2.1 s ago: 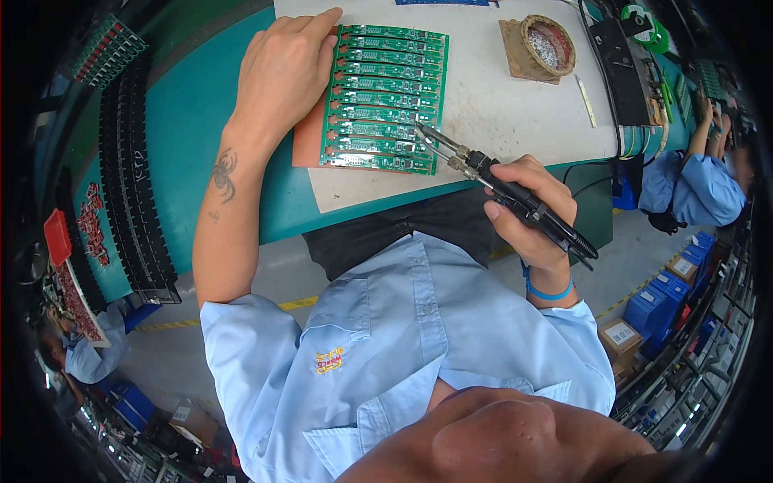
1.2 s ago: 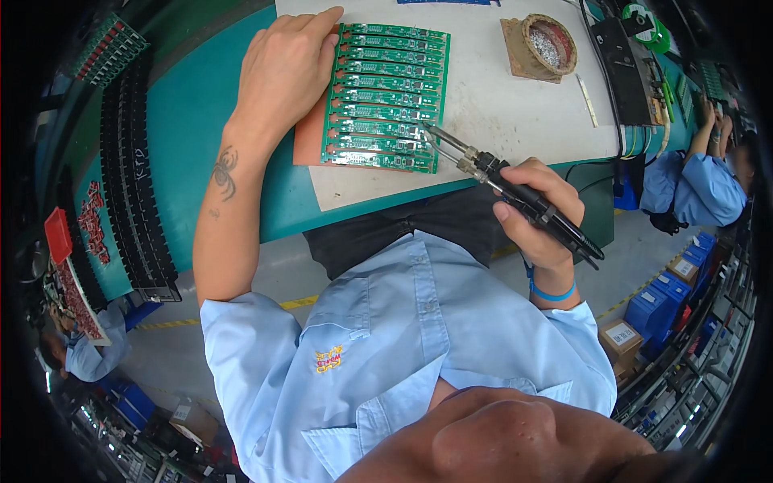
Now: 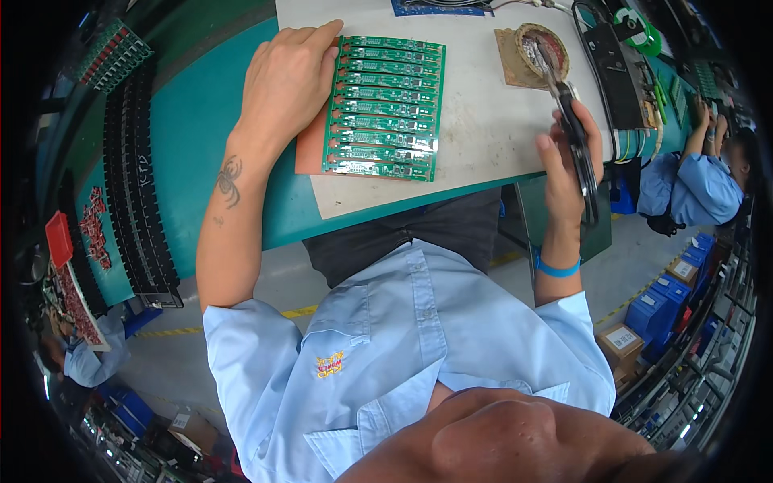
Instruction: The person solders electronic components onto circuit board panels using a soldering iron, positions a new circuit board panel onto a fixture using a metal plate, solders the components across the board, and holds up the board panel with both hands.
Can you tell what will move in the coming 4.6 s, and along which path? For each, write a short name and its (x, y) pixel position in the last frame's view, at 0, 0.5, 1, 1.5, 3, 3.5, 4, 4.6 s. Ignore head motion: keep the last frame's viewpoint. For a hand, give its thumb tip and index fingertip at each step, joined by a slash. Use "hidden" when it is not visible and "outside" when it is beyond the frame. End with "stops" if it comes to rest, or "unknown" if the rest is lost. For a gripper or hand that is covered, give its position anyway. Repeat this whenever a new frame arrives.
black soldering iron: (572, 130) (516, 188) (514, 187) (521, 176) (543, 158) (517, 158) (545, 144) (575, 129)
right hand: (536, 136)/(561, 105) (490, 201)/(493, 164) (487, 199)/(489, 161) (491, 190)/(497, 148) (522, 160)/(541, 123) (485, 172)/(492, 129) unknown

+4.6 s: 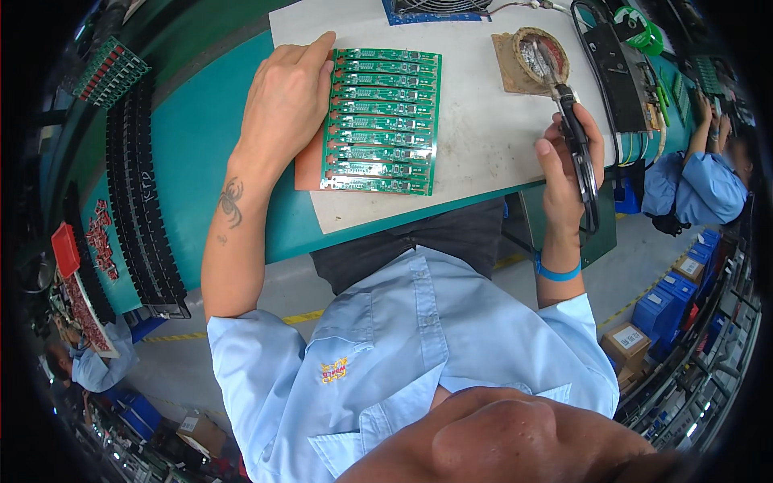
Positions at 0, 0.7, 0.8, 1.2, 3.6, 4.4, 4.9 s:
black soldering iron: (574, 135) (530, 170) (528, 167) (524, 163) (524, 152) (535, 150) (522, 146)
left hand: (324, 66)/(329, 40) (338, 73)/(346, 48) (339, 74)/(346, 49) (342, 74)/(349, 55) (344, 75)/(351, 53) stops
right hand: (537, 142)/(564, 110) (499, 183)/(507, 139) (499, 182)/(506, 139) (496, 178)/(501, 135) (495, 163)/(501, 121) (511, 158)/(526, 120) (495, 156)/(503, 115)

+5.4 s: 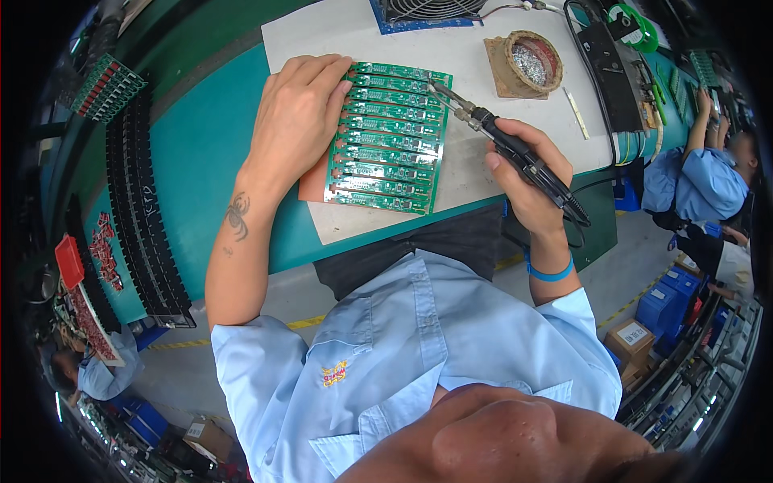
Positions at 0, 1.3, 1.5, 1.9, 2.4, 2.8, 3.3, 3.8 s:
black soldering iron: hidden (512, 158) (534, 149) (574, 131) (529, 201) (495, 189) (493, 189) (506, 208)
green circuit board panel: hidden (391, 120) (405, 112) (425, 121) (402, 89) (409, 88) (410, 89) (404, 85)

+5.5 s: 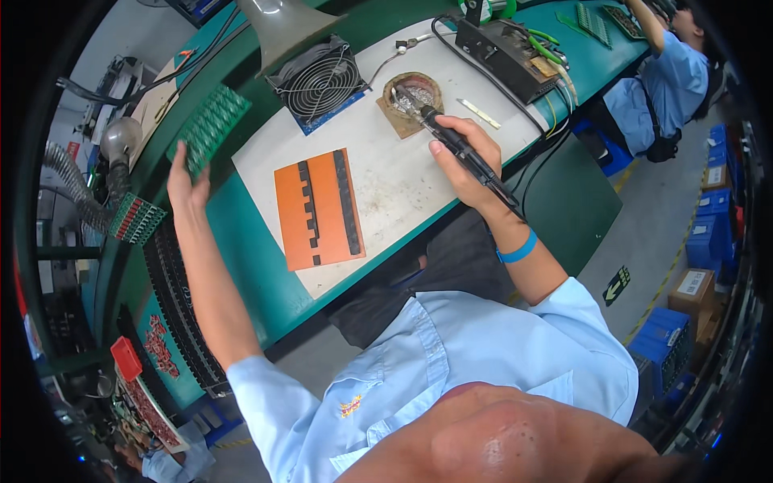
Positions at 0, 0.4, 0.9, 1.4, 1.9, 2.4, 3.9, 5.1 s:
black soldering iron: (459, 145) (482, 133) (410, 96) stops
green circuit board panel: (213, 126) (229, 103) (229, 103) (229, 103) (229, 103) (229, 103) hidden hidden
green circuit board panel: (137, 220) (137, 220) (142, 211) (136, 234) (137, 238) (174, 265) (289, 237) (299, 224)
orange fixture plate with metal back: (319, 209) (319, 209) (319, 209) (319, 209) (353, 191) (366, 200) (369, 155) (376, 149)
left hand: (180, 150)/(188, 146) (193, 156)/(185, 158) (131, 199)/(124, 195) (122, 195)/(123, 191) (119, 198)/(124, 195) (182, 212)/(186, 204) (309, 218)/(303, 208) (313, 224)/(305, 213)
right hand: (439, 146)/(441, 118) (463, 122)/(481, 113) (482, 104)/(450, 98) (343, 197)/(334, 171) (294, 204)/(286, 159) (321, 206)/(291, 179) (367, 163)/(369, 122) (375, 156)/(369, 114)

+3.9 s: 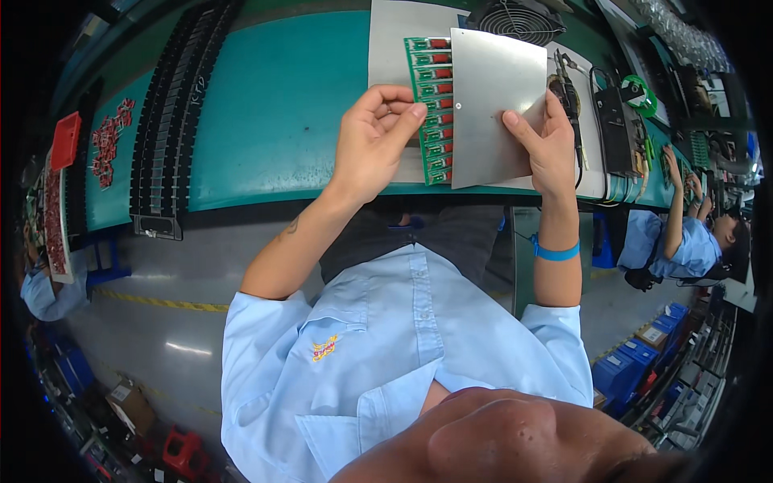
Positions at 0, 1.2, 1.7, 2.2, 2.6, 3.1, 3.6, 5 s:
black soldering iron: (570, 99) (570, 99) (570, 99) (570, 99) (570, 99) (570, 99) (570, 99) (597, 174)
green circuit board panel: (432, 111) (450, 109) (442, 93) (503, 103) (468, 107) (453, 110) (453, 107) (464, 104)
orange fixture plate with metal back: (498, 109) (505, 109) (510, 121) (500, 141) (446, 159) (427, 170) (417, 166) (443, 153)
left hand: (420, 112)/(416, 99) (449, 120)/(442, 105) (456, 136)/(429, 110) (412, 41)/(440, 63) (407, 39)/(431, 64) (429, 93)/(436, 70) (425, 122)/(435, 73) (411, 106)/(426, 68)
right hand: (504, 115)/(518, 87) (512, 115)/(519, 81) (507, 140)/(534, 110) (510, 140)/(525, 129) (458, 147)/(461, 135) (428, 186)/(437, 156) (429, 184)/(433, 154) (578, 176)/(597, 161)

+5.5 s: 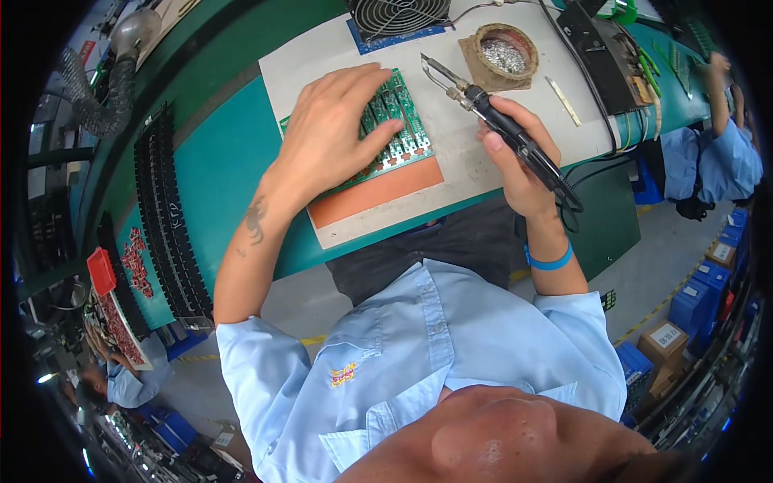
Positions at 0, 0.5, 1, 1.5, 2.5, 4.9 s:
black soldering iron: (507, 129) (490, 125) (487, 124) (489, 125) (472, 128) (443, 142)
green circuit board panel: (372, 133) (393, 129) (393, 129) (395, 129) (389, 126) hidden
left hand: (386, 122)/(383, 78) (406, 118)/(395, 85) (407, 118)/(397, 86) (407, 118)/(398, 86) (396, 119)/(387, 86) unknown
right hand: (486, 143)/(494, 104) (488, 167)/(485, 126) (486, 168)/(483, 128) (488, 167)/(488, 126) (476, 170)/(471, 129) (466, 171)/(456, 128)

